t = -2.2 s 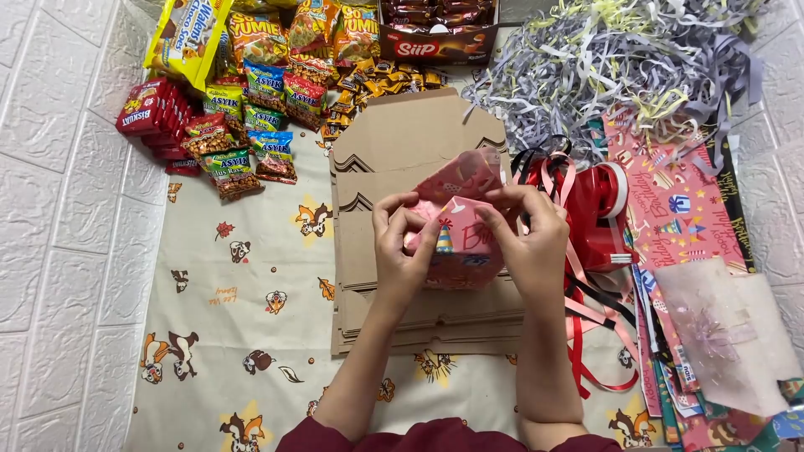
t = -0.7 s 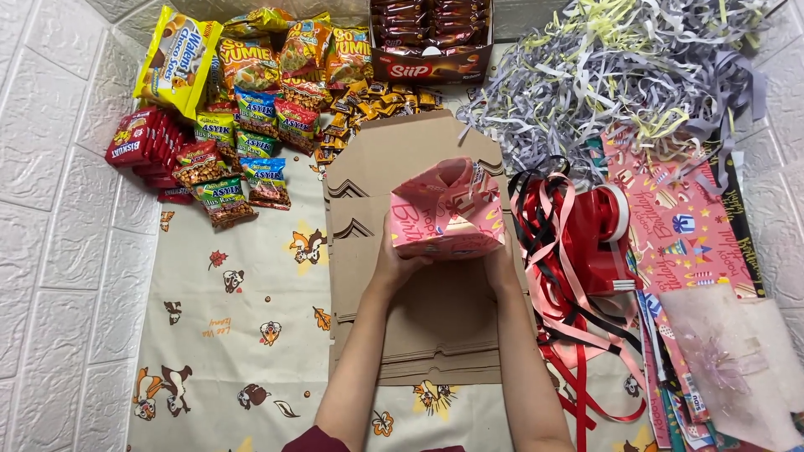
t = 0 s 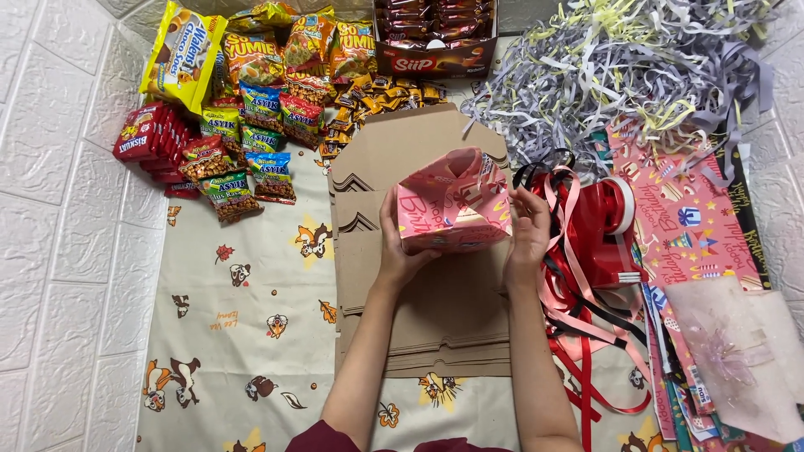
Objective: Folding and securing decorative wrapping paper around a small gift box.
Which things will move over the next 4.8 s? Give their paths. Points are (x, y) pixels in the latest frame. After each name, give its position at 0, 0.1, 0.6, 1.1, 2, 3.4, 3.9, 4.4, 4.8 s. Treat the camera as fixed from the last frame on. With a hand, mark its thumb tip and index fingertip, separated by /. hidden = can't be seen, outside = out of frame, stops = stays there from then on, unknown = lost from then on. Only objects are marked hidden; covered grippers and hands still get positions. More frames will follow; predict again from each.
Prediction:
left hand: (444, 257)/(390, 189) (439, 261)/(377, 196) (425, 230)/(417, 226) (420, 220)/(400, 207) (421, 220)/(397, 177) (421, 223)/(393, 179) (457, 222)/(454, 213) (456, 223)/(456, 218) (459, 226)/(445, 193)
right hand: (524, 222)/(521, 192) (531, 231)/(525, 204) (488, 232)/(499, 216) (484, 220)/(510, 205) (494, 219)/(529, 173) (458, 203)/(469, 197) (467, 210)/(476, 199) (464, 225)/(469, 205) (464, 225)/(467, 219)

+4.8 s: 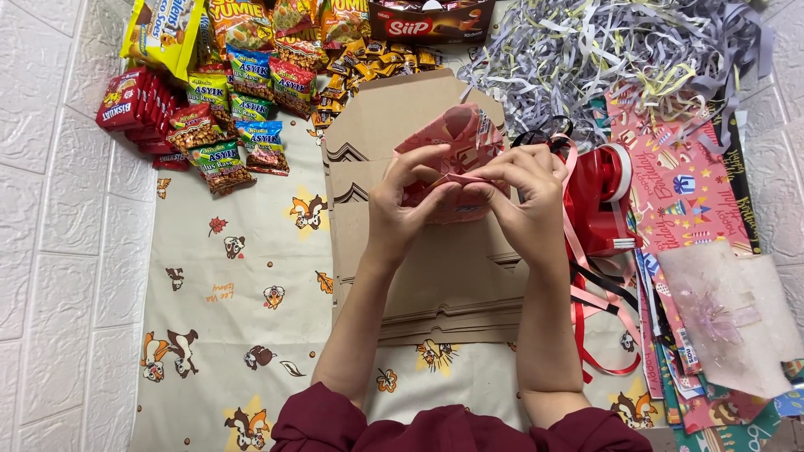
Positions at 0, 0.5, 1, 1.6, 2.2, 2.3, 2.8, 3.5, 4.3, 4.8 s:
left hand: (458, 186)/(443, 152) (456, 185)/(433, 148) (459, 190)/(441, 165) (453, 180)/(457, 163) (463, 184)/(458, 166) (463, 184)/(458, 171) (467, 182)/(459, 169) (458, 173)/(452, 178) (442, 179)/(433, 167) (440, 167)/(425, 153)
right hand: (463, 185)/(465, 179) (466, 175)/(468, 165) (458, 180)/(453, 170) (466, 178)/(465, 160) (469, 174)/(469, 167) (470, 174)/(470, 167) (470, 172)/(468, 168) (468, 165)/(476, 147) (458, 150)/(470, 149) (482, 166)/(514, 116)

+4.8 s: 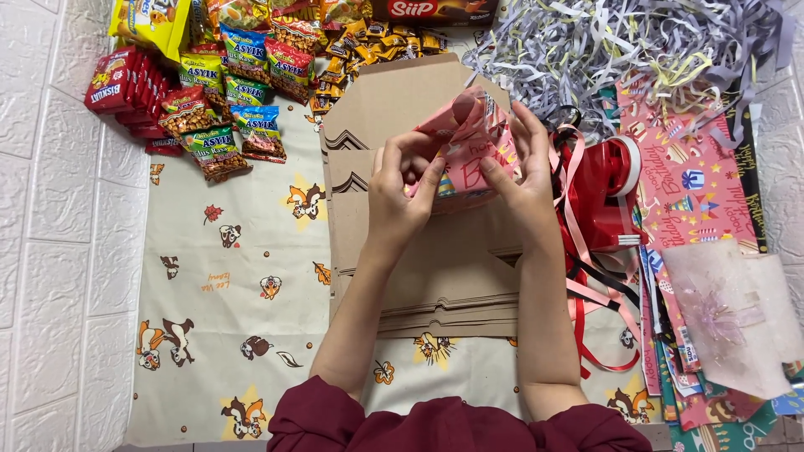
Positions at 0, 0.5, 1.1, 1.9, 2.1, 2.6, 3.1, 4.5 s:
left hand: (443, 161)/(428, 145) (447, 177)/(391, 122) (440, 174)/(406, 125) (443, 164)/(464, 129) (438, 168)/(460, 141) (436, 169)/(457, 147) (450, 120)/(463, 101) (440, 124)/(459, 103)
right hand: (488, 160)/(523, 107) (484, 153)/(513, 107) (518, 147)/(508, 101) (487, 120)/(480, 137) (484, 126)/(483, 145) (459, 154)/(462, 167) (478, 110)/(474, 100) (459, 110)/(458, 93)

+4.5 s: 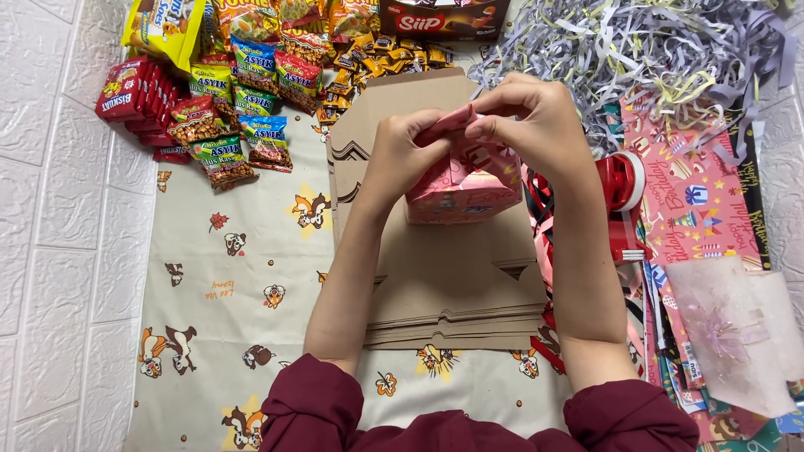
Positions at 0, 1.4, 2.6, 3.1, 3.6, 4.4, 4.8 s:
left hand: (448, 140)/(467, 120) (450, 144)/(464, 125) (426, 143)/(430, 132) (426, 141)/(427, 137) (429, 141)/(430, 135) (442, 146)/(459, 130) (458, 160)/(465, 142)
right hand: (468, 127)/(467, 111) (482, 110)/(481, 108) (495, 135)/(497, 122) (495, 128)/(500, 128) (496, 127)/(501, 130) (479, 148)/(503, 132) (505, 148)/(515, 99)

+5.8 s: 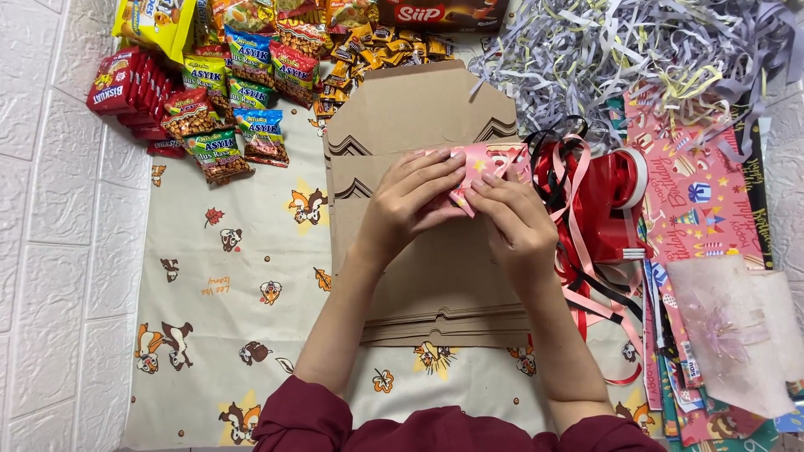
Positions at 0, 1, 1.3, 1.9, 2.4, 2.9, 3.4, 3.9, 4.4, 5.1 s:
small gift box in pink birthday wrapping paper: (470, 178) (474, 183) (476, 176) (471, 174) (474, 178) (475, 175) (473, 176) (473, 177) (472, 178) (501, 222)
left hand: (472, 214)/(467, 174) (463, 220)/(458, 182) (460, 216)/(456, 172) (442, 195)/(408, 140) (403, 168)/(414, 139) (425, 153)/(431, 132) (430, 153)/(428, 141) (431, 151)/(425, 144) (412, 150)/(434, 138) (446, 250)/(456, 245)
right hand: (477, 193)/(467, 195) (525, 142)/(532, 118) (467, 207)/(463, 189) (467, 207)/(462, 199) (502, 151)/(521, 104) (511, 149)/(510, 133) (505, 150)/(509, 122) (502, 145)/(505, 135) (561, 139)/(540, 126) (495, 270)/(493, 253)

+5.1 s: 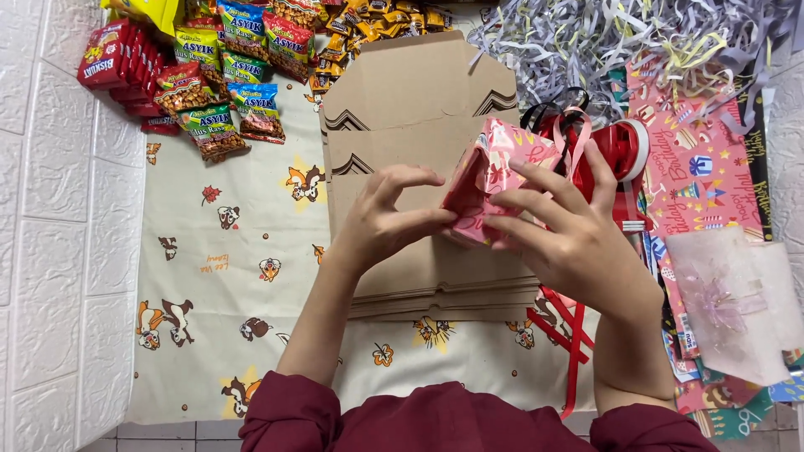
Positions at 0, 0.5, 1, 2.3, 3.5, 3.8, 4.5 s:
small gift box in pink birthday wrapping paper: (500, 186) (505, 187) (505, 185) (468, 179) stops
left hand: (445, 216)/(455, 210) (447, 224)/(448, 222) (469, 219)/(464, 162) (429, 212)/(425, 211) (426, 151)/(435, 141) (433, 152)/(439, 144) (434, 154)/(435, 138)
right hand: (494, 235)/(491, 217) (486, 235)/(506, 235) (568, 104)/(557, 81) (507, 215)/(518, 199) (502, 146)/(503, 140) (498, 145)/(507, 142) (482, 150)/(477, 142)

